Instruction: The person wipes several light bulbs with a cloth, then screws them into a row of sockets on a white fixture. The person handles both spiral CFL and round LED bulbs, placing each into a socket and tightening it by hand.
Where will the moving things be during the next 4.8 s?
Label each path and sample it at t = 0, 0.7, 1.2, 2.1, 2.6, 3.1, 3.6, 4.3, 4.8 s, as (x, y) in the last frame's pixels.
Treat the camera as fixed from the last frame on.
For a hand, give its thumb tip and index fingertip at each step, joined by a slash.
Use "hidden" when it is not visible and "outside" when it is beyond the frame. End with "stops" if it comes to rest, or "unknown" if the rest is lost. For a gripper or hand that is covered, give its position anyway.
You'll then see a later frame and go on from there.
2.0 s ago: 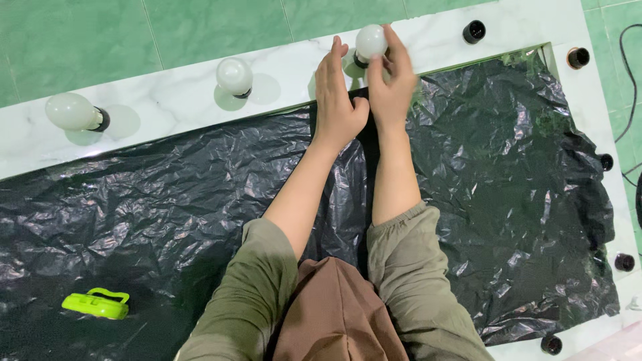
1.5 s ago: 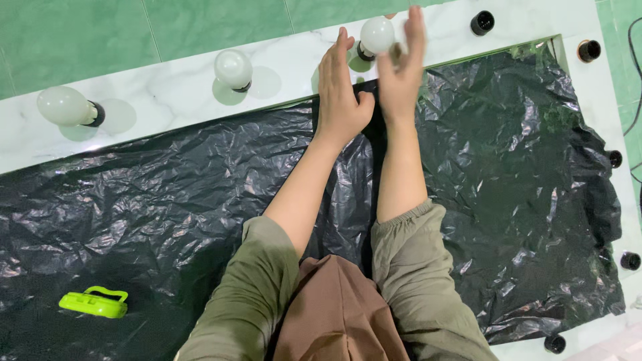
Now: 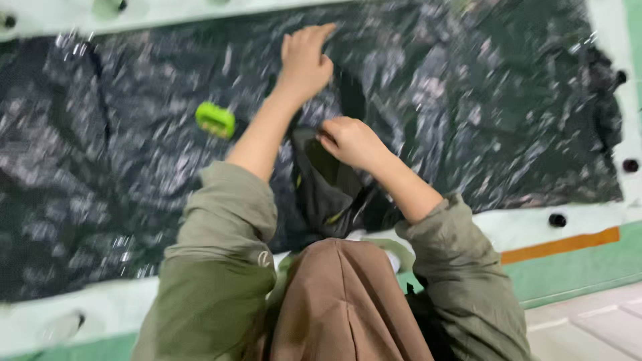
round white LED bulb with ribbed neck: hidden (95, 302) (95, 302) (95, 302) (95, 302) (162, 286) (165, 294) stops
gray and yellow cloth: (329, 186) (343, 155) stops
left hand: (323, 61)/(333, 27) (146, 253)/(143, 238) (154, 240)/(140, 221) (180, 339)/(179, 315) (105, 353)/(101, 349) (118, 330)/(104, 299) (137, 327)/(80, 321) (127, 332)/(86, 302) (112, 343)/(92, 309)
right hand: (319, 140)/(326, 134) (343, 233)/(330, 216) (328, 240)/(334, 228) (321, 285)/(329, 272) (259, 309)/(260, 303) (120, 340)/(110, 298) (134, 338)/(121, 296) (135, 323)/(126, 298) (139, 331)/(125, 299)

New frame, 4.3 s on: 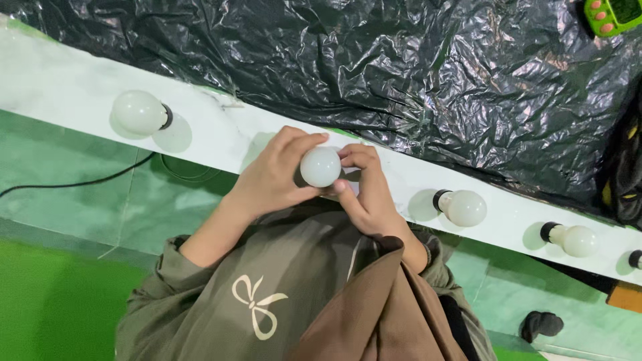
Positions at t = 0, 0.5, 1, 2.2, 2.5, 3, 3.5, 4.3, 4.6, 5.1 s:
round white LED bulb with ribbed neck: (321, 166) (323, 172) (323, 171) (323, 161) (309, 157) (315, 144) (316, 119) (456, 37) (432, 64) (420, 113)
gray and yellow cloth: (624, 165) (624, 165) (624, 165) (624, 165) (624, 165) outside outside (620, 42) (573, 85) (516, 111)
left hand: (325, 192)/(324, 137) (307, 193)/(327, 148) (332, 195)/(320, 131) (319, 180)/(328, 139) (335, 173)/(326, 124) (336, 165)/(333, 111) (328, 150)/(321, 93) (460, 66)/(476, 5) (446, 81)/(463, 42) (442, 121)/(462, 77)
right hand: (332, 188)/(347, 159) (332, 199)/(349, 160) (356, 172)/(363, 152) (366, 185)/(379, 163) (626, 124)/(639, 118) (605, 114)/(623, 117) (618, 98)/(625, 95) (526, 84)/(538, 31) (478, 108)/(499, 52) (485, 85)/(464, 80)

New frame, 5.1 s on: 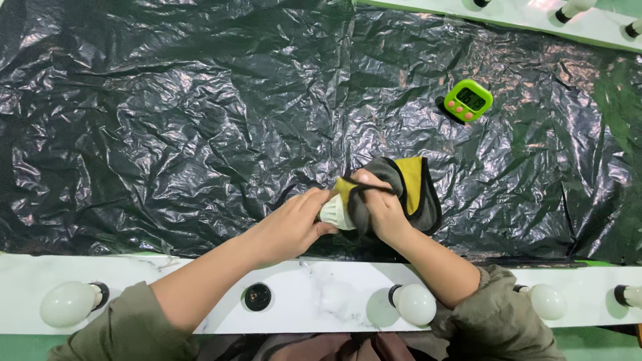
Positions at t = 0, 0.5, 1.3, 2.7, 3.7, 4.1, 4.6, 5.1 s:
round white LED bulb with ribbed neck: (336, 211) (338, 199) (342, 207) (368, 262) (340, 200) (344, 198) (341, 199) (335, 198)
gray and yellow cloth: (393, 194) (413, 193) (407, 197) (402, 181) (389, 187) (384, 189) (397, 190) (377, 194)
left hand: (333, 229)/(334, 194) (337, 222)/(337, 185) (347, 231)/(343, 196) (344, 276)/(368, 238) (334, 216)/(340, 188) (337, 219)/(335, 187) (336, 219)/(329, 185) (332, 219)/(320, 186)
right hand: (360, 186)/(347, 186) (361, 210)/(370, 184) (360, 214)/(363, 185) (373, 202)/(371, 183) (356, 216)/(356, 194) (371, 207)/(365, 183) (344, 225)/(347, 186) (354, 221)/(361, 193)

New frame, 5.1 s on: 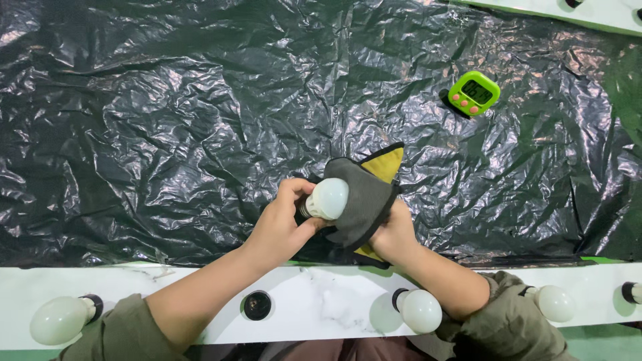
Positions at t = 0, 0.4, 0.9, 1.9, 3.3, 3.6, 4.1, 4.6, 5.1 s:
round white LED bulb with ribbed neck: (326, 200) (321, 197) (325, 212) (322, 209) (286, 200) (293, 212) (305, 225) (315, 224) (320, 213)
gray and yellow cloth: (363, 203) (366, 199) (364, 197) (360, 212) (340, 204) (347, 214) (354, 226) (353, 225) (357, 208)
left hand: (324, 221)/(310, 188) (318, 219)/(304, 190) (321, 229)/(315, 196) (311, 225)/(315, 201) (300, 223)/(301, 183) (287, 210)/(301, 211) (308, 226)/(319, 215) (311, 251)/(316, 204) (318, 245)/(325, 195)
right hand: (348, 221)/(354, 191) (345, 224)/(355, 192) (353, 215)/(355, 191) (341, 231)/(344, 187) (331, 238)/(317, 213) (330, 247)/(320, 213) (324, 248)/(317, 213) (334, 246)/(327, 209) (349, 212)/(339, 181)

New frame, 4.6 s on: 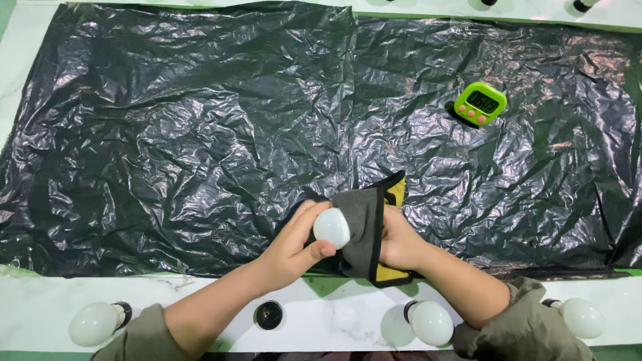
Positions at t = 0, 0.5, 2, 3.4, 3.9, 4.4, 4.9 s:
round white LED bulb with ribbed neck: (332, 228) (338, 220) (331, 216) (339, 219) (338, 201) (350, 202) (352, 205)
gray and yellow cloth: (368, 230) (372, 216) (367, 212) (374, 219) (370, 208) (375, 195) (376, 198)
left hand: (328, 246)/(333, 210) (335, 244)/(340, 200) (336, 220)/(339, 209) (345, 225)/(338, 217) (333, 210)/(335, 189) (348, 229)/(340, 189) (351, 228)/(347, 202)
right hand: (351, 249)/(344, 216) (365, 220)/(355, 193) (353, 228)/(338, 208) (350, 242)/(344, 210) (366, 215)/(360, 192) (379, 202)/(371, 180) (369, 221)/(368, 187)

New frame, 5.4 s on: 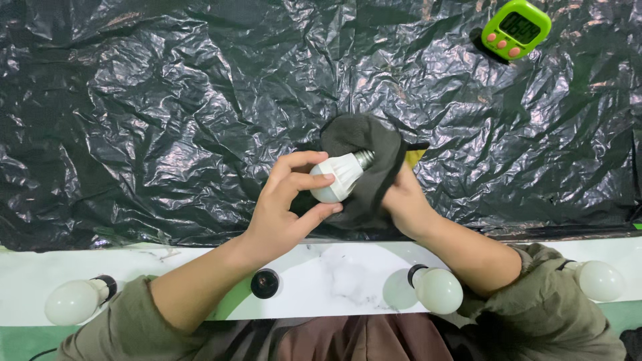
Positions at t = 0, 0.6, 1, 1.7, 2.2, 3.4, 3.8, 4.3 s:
round white LED bulb with ribbed neck: (338, 176) (336, 181) (331, 183) (331, 183) (332, 192) (327, 182) (314, 190) (311, 179)
gray and yellow cloth: (367, 167) (364, 169) (364, 168) (361, 169) (362, 177) (366, 174) (351, 196) (354, 188)
left hand: (335, 211)/(328, 180) (338, 214)/(326, 163) (338, 216)/(322, 172) (332, 219)/(317, 170) (338, 228)/(323, 181) (303, 165)/(321, 178) (320, 195)/(313, 186) (309, 202)/(304, 159)
right hand: (367, 184)/(364, 148) (368, 188)/(363, 149) (355, 201)/(353, 150) (374, 171)/(358, 157) (359, 201)/(358, 163) (370, 173)/(365, 156) (331, 221)/(330, 175) (333, 203)/(331, 159)

